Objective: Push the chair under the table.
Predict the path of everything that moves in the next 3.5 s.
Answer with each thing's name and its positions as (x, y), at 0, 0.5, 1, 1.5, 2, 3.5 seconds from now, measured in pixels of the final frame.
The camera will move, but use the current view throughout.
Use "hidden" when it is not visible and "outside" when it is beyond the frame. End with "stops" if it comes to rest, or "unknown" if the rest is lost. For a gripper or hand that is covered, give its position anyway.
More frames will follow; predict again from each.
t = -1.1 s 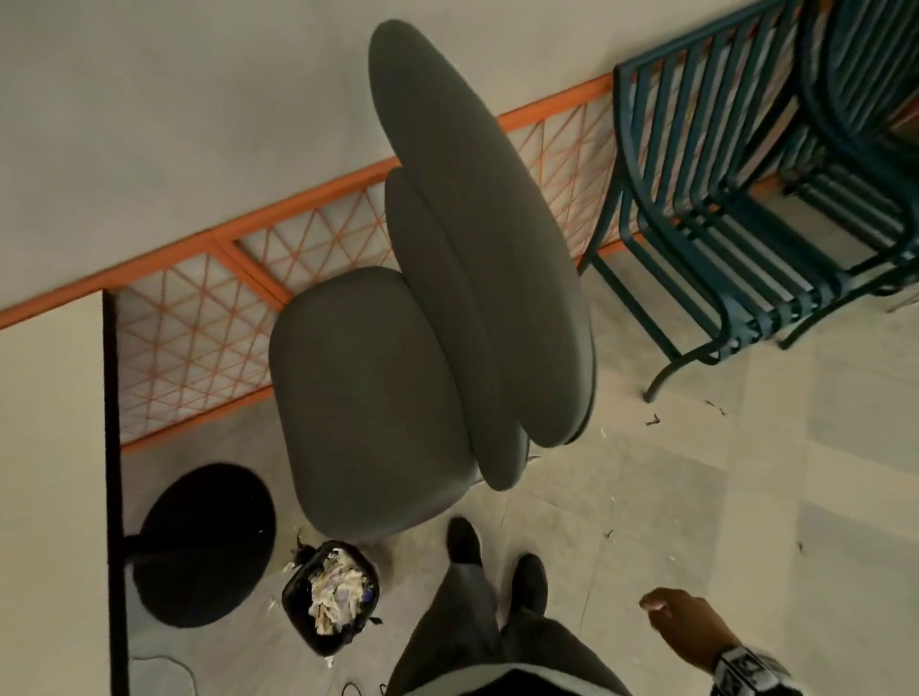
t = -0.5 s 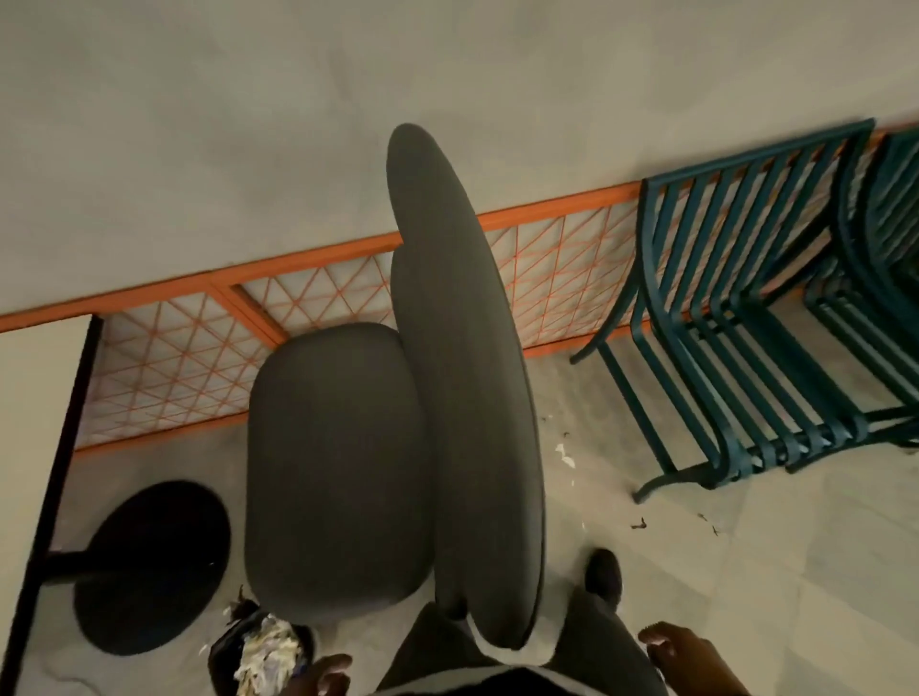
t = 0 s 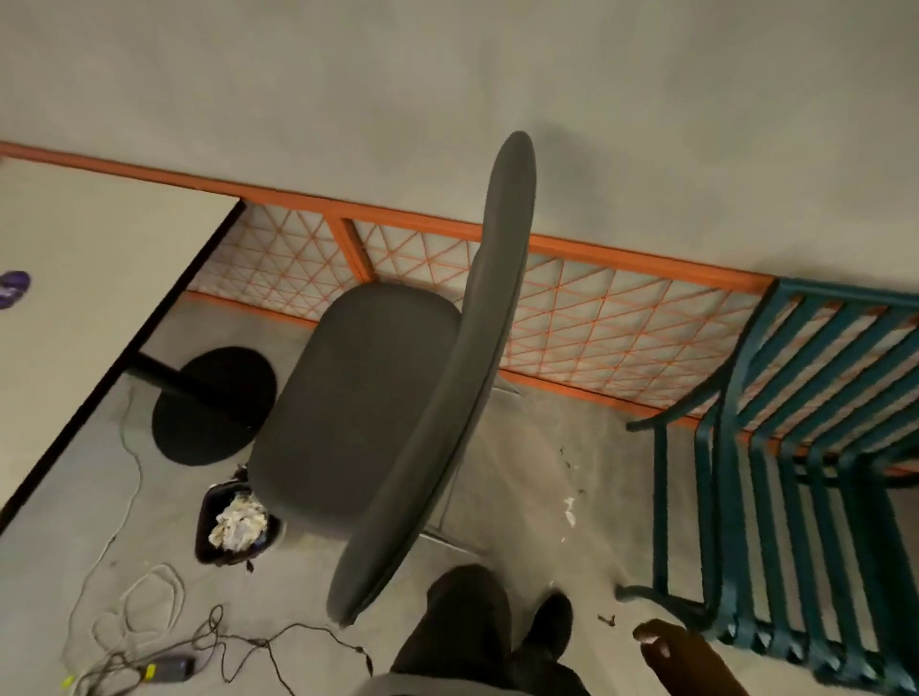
grey padded chair: (409, 402) (409, 402) (409, 402) (422, 380) (366, 370) (197, 337)

